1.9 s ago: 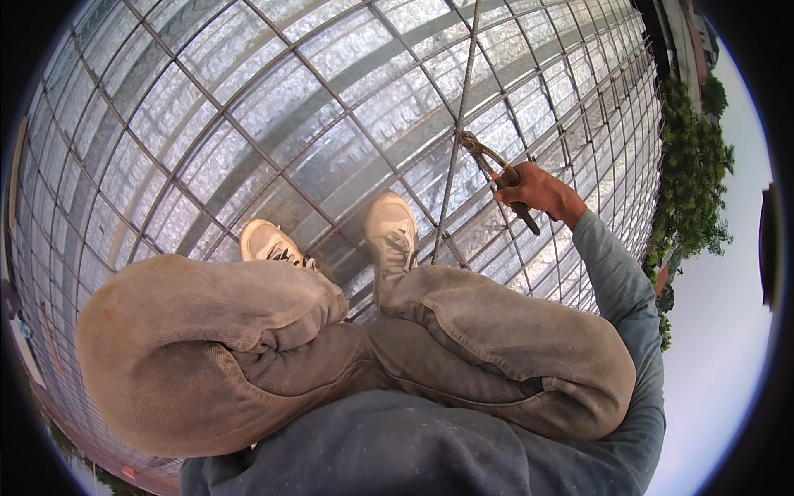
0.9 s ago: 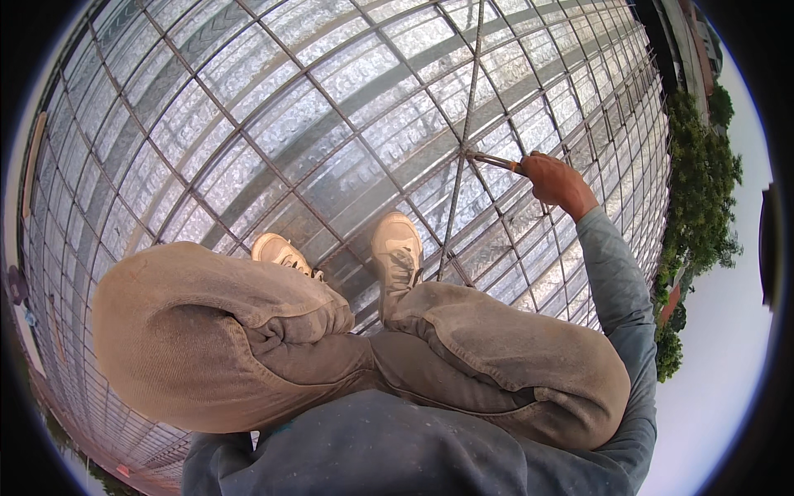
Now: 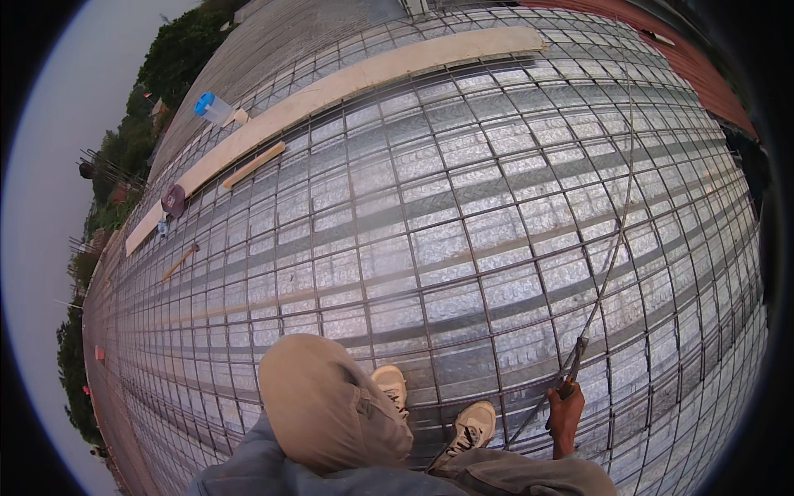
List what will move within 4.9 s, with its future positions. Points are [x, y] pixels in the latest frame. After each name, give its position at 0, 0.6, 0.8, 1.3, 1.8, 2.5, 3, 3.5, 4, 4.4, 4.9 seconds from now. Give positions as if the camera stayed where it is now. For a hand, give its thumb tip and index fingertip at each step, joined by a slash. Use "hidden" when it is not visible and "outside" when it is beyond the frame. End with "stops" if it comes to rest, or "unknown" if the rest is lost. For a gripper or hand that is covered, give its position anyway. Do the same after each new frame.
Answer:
metal tie-wire pincers: [572, 367] [569, 384] [562, 390] [564, 387] [596, 396] [592, 389] [591, 386] [598, 390] [591, 389] [589, 391] [594, 403]
left hand: [285, 359]/[285, 355] [481, 309]/[466, 316] [537, 359]/[521, 369] [543, 375]/[536, 382] [560, 395]/[556, 398] [562, 404]/[567, 403] [566, 400]/[568, 399] stops
right hand: [551, 392]/[559, 389] [550, 385]/[555, 387] [546, 383]/[550, 385] [546, 386]/[548, 386] [584, 413]/[589, 409] [613, 404]/[607, 399] [616, 400]/[608, 394] [622, 400]/[618, 394] [606, 400]/[602, 393] [606, 412]/[599, 388] [602, 416]/[596, 405]

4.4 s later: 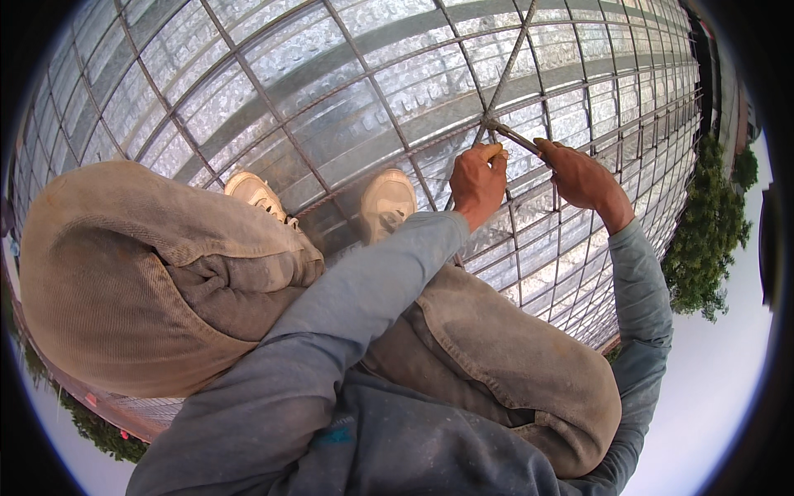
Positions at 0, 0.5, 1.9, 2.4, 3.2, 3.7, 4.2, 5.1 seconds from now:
metal tie-wire pincers: [524, 143] [537, 161] [525, 160] [510, 171] [528, 170] [527, 162] stops
left hand: [500, 154]/[498, 150] [501, 149]/[494, 146] [525, 135]/[533, 154] [519, 150]/[523, 166] [528, 138]/[540, 158] [538, 135]/[541, 157] [526, 129]/[534, 148] [525, 126]/[534, 150]
right hand: [552, 173]/[537, 141] [555, 180]/[539, 163] [547, 198]/[561, 175] [528, 215]/[536, 211] [542, 201]/[543, 211] [558, 195]/[565, 182] [554, 196]/[565, 172] [560, 191]/[561, 181]

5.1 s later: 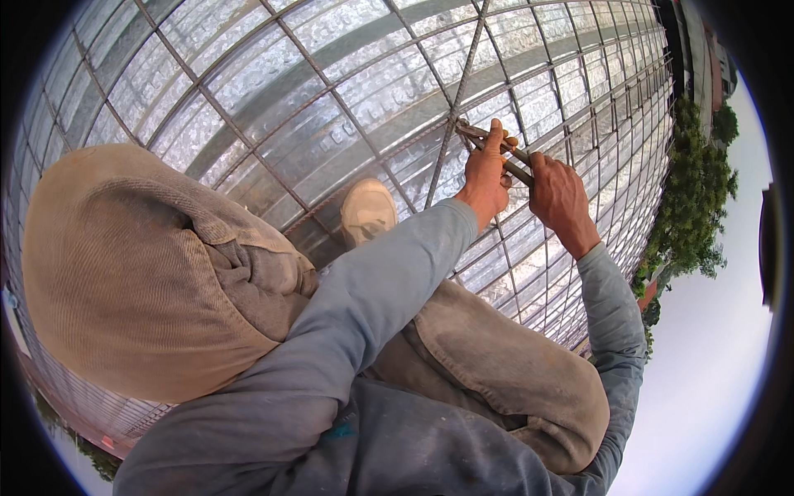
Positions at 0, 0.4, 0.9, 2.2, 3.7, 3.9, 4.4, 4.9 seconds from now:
metal tie-wire pincers: [500, 150] [497, 161] [506, 161] [518, 160] stops
thin tie wire: hidden hidden hidden [462, 121] [465, 21] [466, 17] [475, 20] [477, 20]
left hand: [494, 117]/[506, 139] [476, 132]/[486, 140] [477, 142]/[473, 150] [443, 50]/[473, 64] [453, 15]/[445, 10] [456, 11]/[451, 3] [475, 14]/[470, 6] [474, 20]/[482, 15]
right hand: [537, 176]/[537, 166] [519, 186]/[523, 164] [512, 177]/[502, 194] [465, 142]/[468, 121] [482, 24]/[478, 23] [482, 21]/[476, 20] [482, 26]/[474, 31] [482, 27]/[479, 30]

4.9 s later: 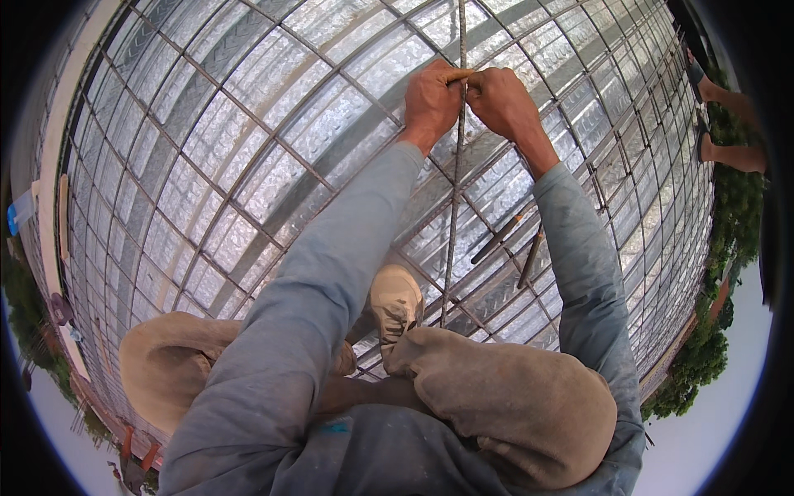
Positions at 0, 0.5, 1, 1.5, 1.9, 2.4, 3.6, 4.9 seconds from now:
metal tie-wire pincers: [519, 233] [519, 233] [519, 233] [523, 236] [546, 247] [502, 74] [474, 118] [478, 71]
thin tie wire: [465, 79] [466, 71] [479, 85] [481, 89] [492, 88] [479, 78] [478, 84] [471, 78]
left hand: [462, 81]/[469, 72] [455, 83]/[446, 58] [461, 80]/[450, 61] [476, 95]/[457, 84] [481, 94]/[465, 88] [481, 94]/[467, 89] [483, 98]/[469, 91] [468, 91]/[465, 86]
right hand: [470, 87]/[471, 89] [478, 56]/[484, 57] [545, 151]/[557, 152] [506, 223]/[554, 214] [564, 213]/[556, 208] [543, 69]/[542, 69] [507, 119]/[526, 119] [546, 72]/[541, 46]

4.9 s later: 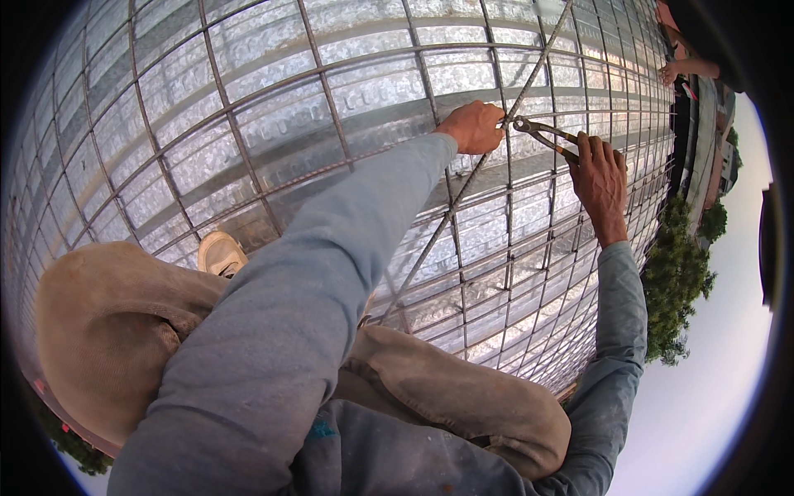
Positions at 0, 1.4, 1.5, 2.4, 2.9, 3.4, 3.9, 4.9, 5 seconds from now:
metal tie-wire pincers: [553, 138] [549, 148] [550, 155] [558, 147] [544, 150] [547, 156] [549, 149] [528, 192] [530, 200]
left hand: [500, 131]/[497, 124] [498, 131]/[491, 125] [500, 132]/[494, 124] [497, 129]/[490, 120] [493, 127]/[489, 117] [498, 129]/[495, 119] [495, 128]/[491, 119] [522, 141]/[521, 136] [517, 138]/[518, 135]
right hand: [573, 155]/[582, 135] [573, 162]/[581, 182] [570, 167]/[575, 190] [584, 174]/[585, 152] [570, 177]/[573, 177] [553, 200]/[562, 185] [567, 179]/[582, 157] [531, 224]/[515, 220] [527, 233]/[516, 222]

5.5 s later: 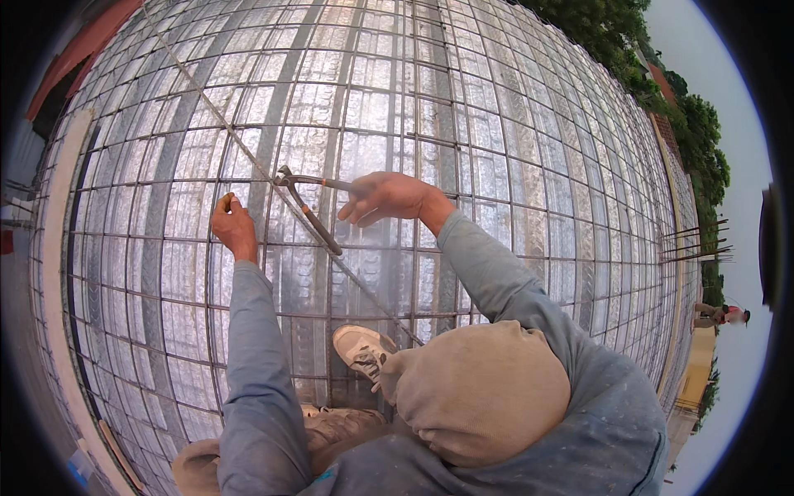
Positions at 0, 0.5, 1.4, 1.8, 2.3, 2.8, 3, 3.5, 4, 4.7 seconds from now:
metal tie-wire pincers: [313, 198] [349, 174] stops
left hand: [236, 198]/[235, 195] [218, 212]/[218, 211] [228, 204]/[224, 203] [232, 213]/[228, 211] [229, 212]/[227, 212] [200, 170]/[202, 167] [216, 115]/[218, 113] [237, 106]/[238, 103] stops
right hand: [358, 205]/[349, 201] [340, 145]/[343, 139] [284, 78]/[295, 67] [282, 86]/[294, 83] [281, 90]/[292, 86] [279, 91]/[289, 88] [281, 91]/[292, 87] [280, 102]/[295, 94] [281, 100]/[295, 89] [277, 95]/[292, 87]

